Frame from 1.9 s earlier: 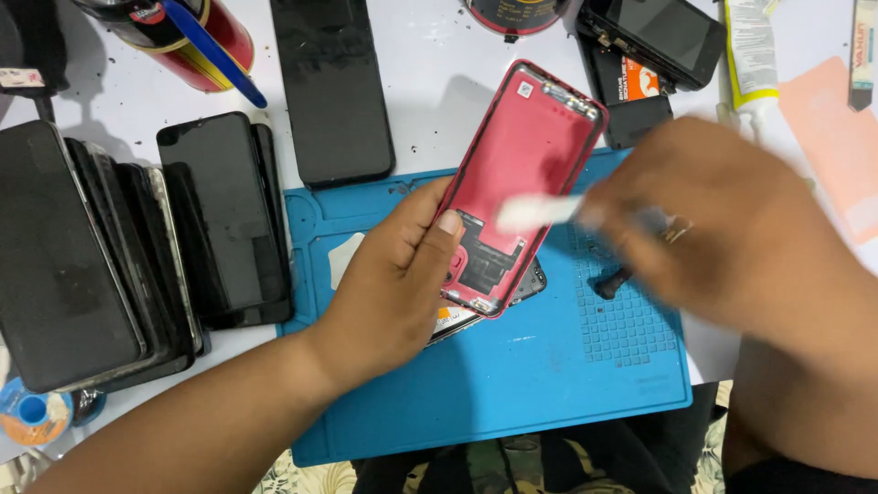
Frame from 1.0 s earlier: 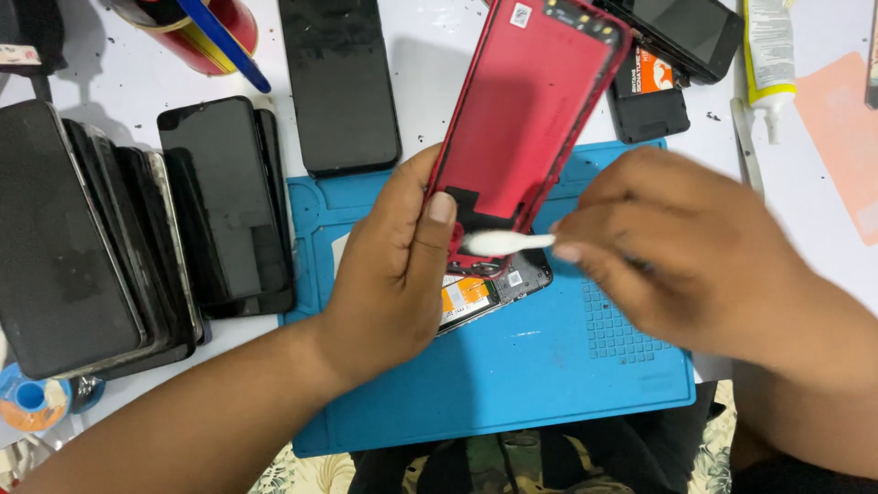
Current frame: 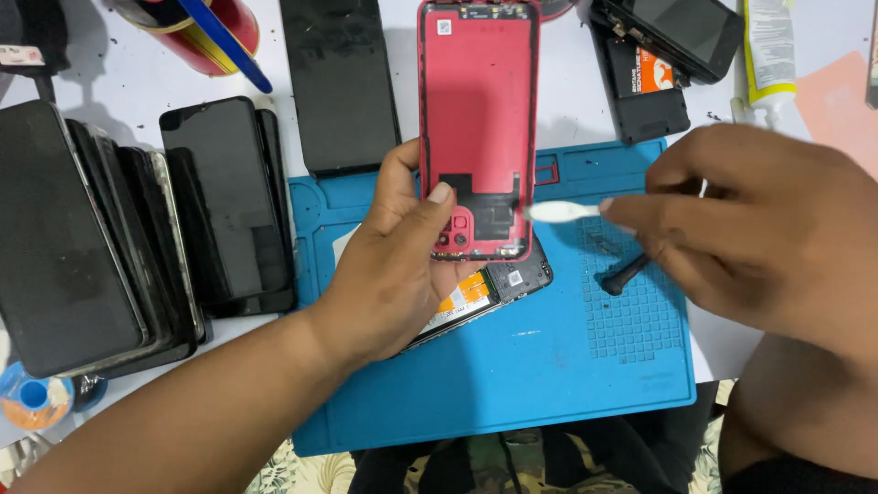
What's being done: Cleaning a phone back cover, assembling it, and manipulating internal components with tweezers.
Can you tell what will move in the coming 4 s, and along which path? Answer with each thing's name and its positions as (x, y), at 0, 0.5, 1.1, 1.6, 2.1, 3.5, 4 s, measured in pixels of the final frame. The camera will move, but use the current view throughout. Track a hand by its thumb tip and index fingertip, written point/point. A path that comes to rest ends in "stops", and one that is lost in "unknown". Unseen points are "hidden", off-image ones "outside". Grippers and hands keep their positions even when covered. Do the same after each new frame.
red phone back cover: (479, 130) (489, 135) (543, 197) (516, 177) (537, 195) (509, 160) (496, 161)
green and white toothbrush: (604, 210) (569, 244) (649, 106) (679, 119) (626, 215) (548, 285) (693, 120)
left hand: (450, 187)/(458, 138) (458, 198)/(465, 143) (493, 242)/(515, 191) (476, 225)/(494, 172) (498, 233)/(515, 176) (467, 207)/(482, 155) (435, 180)/(471, 157)
right hand: (649, 227)/(617, 209) (608, 246)/(572, 247) (693, 103)/(649, 109) (671, 117)/(663, 112) (641, 219)/(624, 224) (577, 296)/(549, 293) (684, 109)/(681, 93)

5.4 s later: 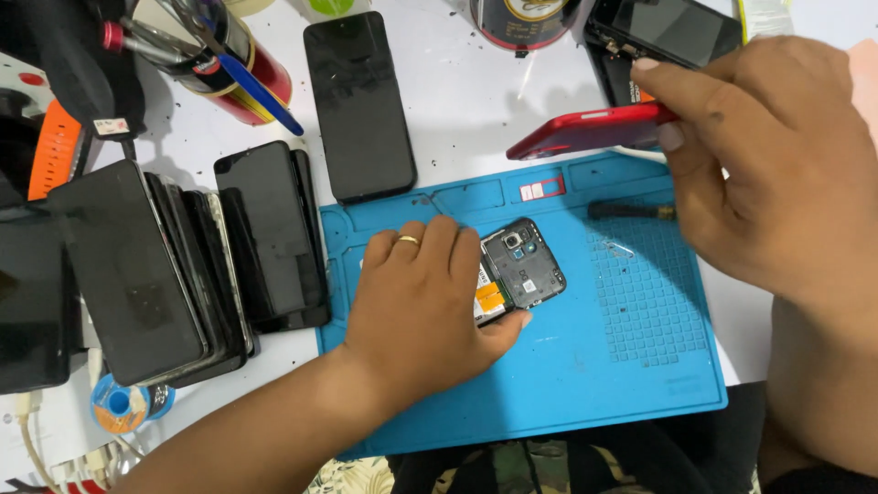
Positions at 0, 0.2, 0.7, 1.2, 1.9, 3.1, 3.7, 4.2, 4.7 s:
red phone back cover: (597, 130) (607, 115) (673, 89) (595, 178) (511, 233) (546, 293) (551, 297) (550, 289) (546, 328)
black phone body: (487, 285) (489, 284) (465, 248) (440, 238) (404, 153) (508, 202) hidden hidden hidden
black and gold screwdriver: (638, 211) (644, 232) (659, 262) hidden hidden hidden hidden hidden hidden
left hand: (522, 319)/(465, 260) (522, 323)/(460, 255) (502, 245)/(485, 209) (381, 186)/(497, 159) (369, 194)/(510, 167) (516, 326)/(569, 249) (526, 319)/(571, 265) (512, 274)/(557, 273) (480, 272)/(537, 281)
right hand: (684, 104)/(643, 70) (687, 110)/(660, 68) (731, 84)/(740, 30) (647, 180)/(646, 125) (547, 241)/(545, 209) (575, 216)/(586, 213) (568, 205)/(583, 243) (579, 189)/(571, 206) (556, 230)/(582, 277)

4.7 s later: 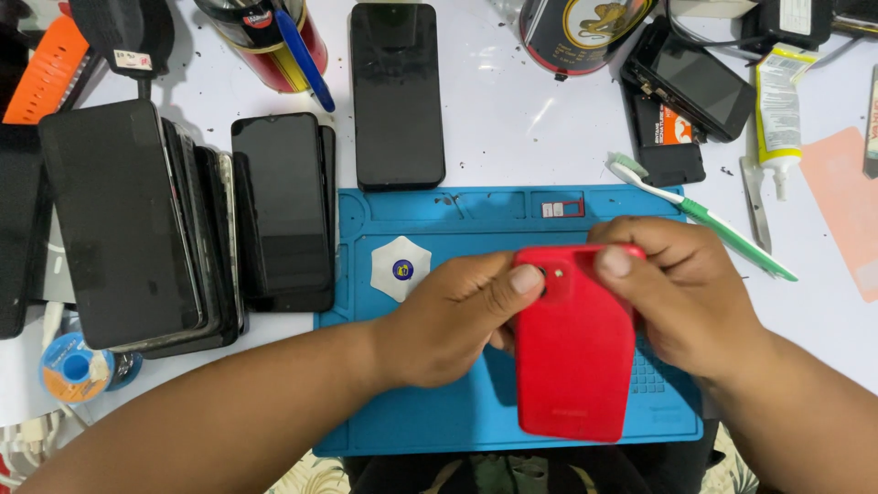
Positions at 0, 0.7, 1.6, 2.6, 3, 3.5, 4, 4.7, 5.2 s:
red phone back cover: (576, 343) (580, 372) (582, 399) (540, 284) (539, 285) (532, 283) (537, 291) (548, 280) (564, 294)
black phone body: hidden (579, 342) (584, 339) (562, 269) (563, 264) (565, 266) (567, 269) (562, 262) (576, 263)
left hand: (525, 278)/(562, 295) (557, 384)/(582, 328) (553, 395)/(583, 375) (553, 299)/(547, 276) (552, 298)/(545, 278) (554, 296)/(549, 281) (553, 300)/(548, 294) (555, 286)/(540, 265) (553, 291)/(561, 274)
right hand: (603, 249)/(614, 298) (616, 386)/(600, 321) (585, 413)/(588, 368) (577, 289)/(585, 258) (571, 298)/(579, 270) (570, 292)/(576, 272) (567, 306)/(575, 285) (578, 290)/(588, 267) (572, 294)/(586, 292)

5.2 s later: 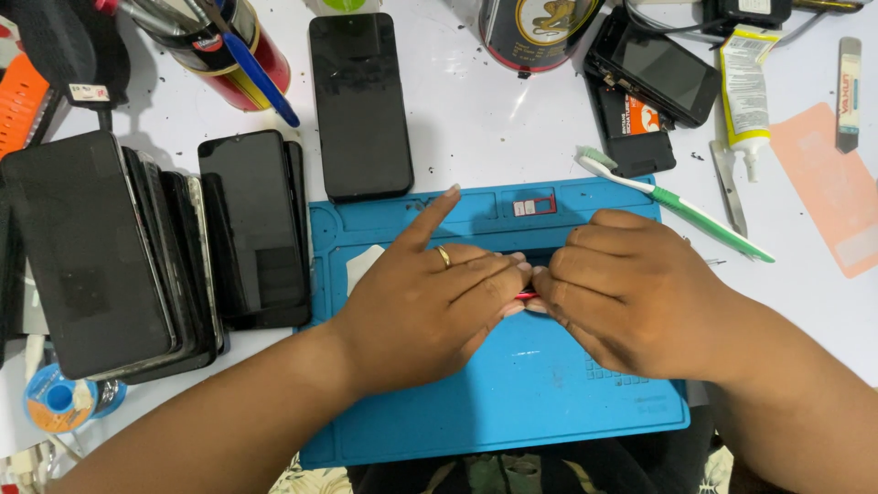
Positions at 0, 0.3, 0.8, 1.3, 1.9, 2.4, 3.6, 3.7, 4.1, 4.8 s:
red phone back cover: (525, 295) (538, 292) (545, 291) (540, 300) (534, 320) (533, 324) (536, 381) (540, 381) (531, 378) (508, 285)
black phone body: (535, 263) (536, 269) (545, 265) (543, 275) (535, 283) (534, 285) (524, 299) (528, 299) (526, 300) (530, 260)
left hand: (517, 292)/(523, 275) (522, 292)/(526, 272) (518, 301)/(517, 276) (531, 305)/(519, 265) (520, 309)/(528, 270) (510, 307)/(519, 277) (525, 408)/(538, 337) (528, 405)/(542, 343) (524, 383)/(534, 335) (504, 305)/(521, 271)
right hand: (529, 295)/(545, 292) (539, 308)/(538, 280) (580, 309)/(580, 268) (559, 314)/(563, 287) (550, 336)/(547, 309) (545, 339)/(543, 313) (580, 345)/(563, 334) (574, 336)/(572, 337) (565, 403)/(562, 340) (540, 272)/(532, 247)

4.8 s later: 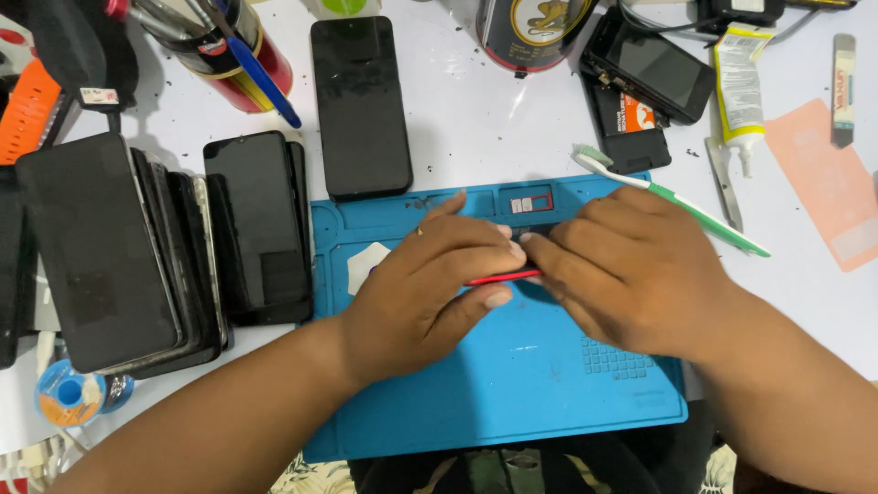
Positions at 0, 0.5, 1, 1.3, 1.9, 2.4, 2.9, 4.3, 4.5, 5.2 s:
red phone back cover: (505, 277) (507, 294) (516, 277) (516, 276) (522, 250) (533, 283) (545, 284) (560, 291) (562, 295) (549, 273)
black phone body: (525, 252) (525, 270) (526, 258) (516, 254) (515, 203) (502, 246) (502, 251) (551, 316) (549, 320) (535, 310)
red SIM tray: (531, 202) (531, 202) (531, 202) (531, 202) hidden hidden hidden (609, 267) (603, 280) (581, 246)
left hand: (501, 296)/(517, 263) (509, 312)/(516, 286) (498, 294)/(507, 267) (477, 296)/(488, 267) (411, 244)/(435, 252) (520, 309)/(492, 186) (518, 315)/(489, 193) (514, 296)/(548, 280) (525, 305)/(552, 286) (488, 309)/(541, 272)
right hand: (535, 264)/(528, 240) (525, 298)/(524, 265) (555, 290)/(537, 251) (551, 289)/(540, 245) (604, 195)/(576, 183) (571, 275)/(534, 217) (552, 229)/(531, 217) (591, 281)/(583, 290) (592, 293)/(580, 298) (570, 274)/(563, 235)

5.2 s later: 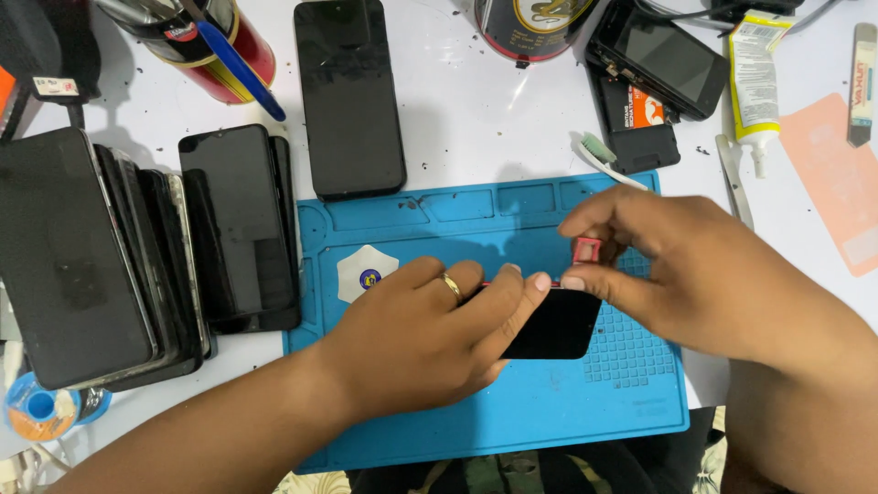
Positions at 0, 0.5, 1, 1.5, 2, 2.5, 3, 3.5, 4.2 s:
red phone back cover: (553, 284) (549, 276) (544, 258) (539, 236) (501, 274) (499, 259) (511, 271) (500, 232) (601, 191)
black phone body: (538, 324) (530, 319) (512, 292) (482, 222) (486, 270) (486, 258) (486, 245) (486, 232) (542, 178)
red SIM tray: (586, 252) (562, 269) hidden hidden hidden hidden hidden hidden hidden
left hand: (487, 321)/(545, 283) (504, 356)/(534, 269) (518, 328)/(513, 234) (519, 283)/(477, 170) (512, 328)/(535, 241) (461, 227)/(520, 230) (503, 285)/(523, 276) (398, 271)/(516, 166) (479, 280)/(490, 233)
right hand: (574, 283)/(567, 241) (567, 281)/(559, 265) (578, 267)/(529, 221) (538, 271)/(524, 141) (536, 238)/(542, 176) (533, 248)/(555, 120) (519, 211)/(542, 179) (489, 327)/(495, 159) (602, 112)/(492, 128)

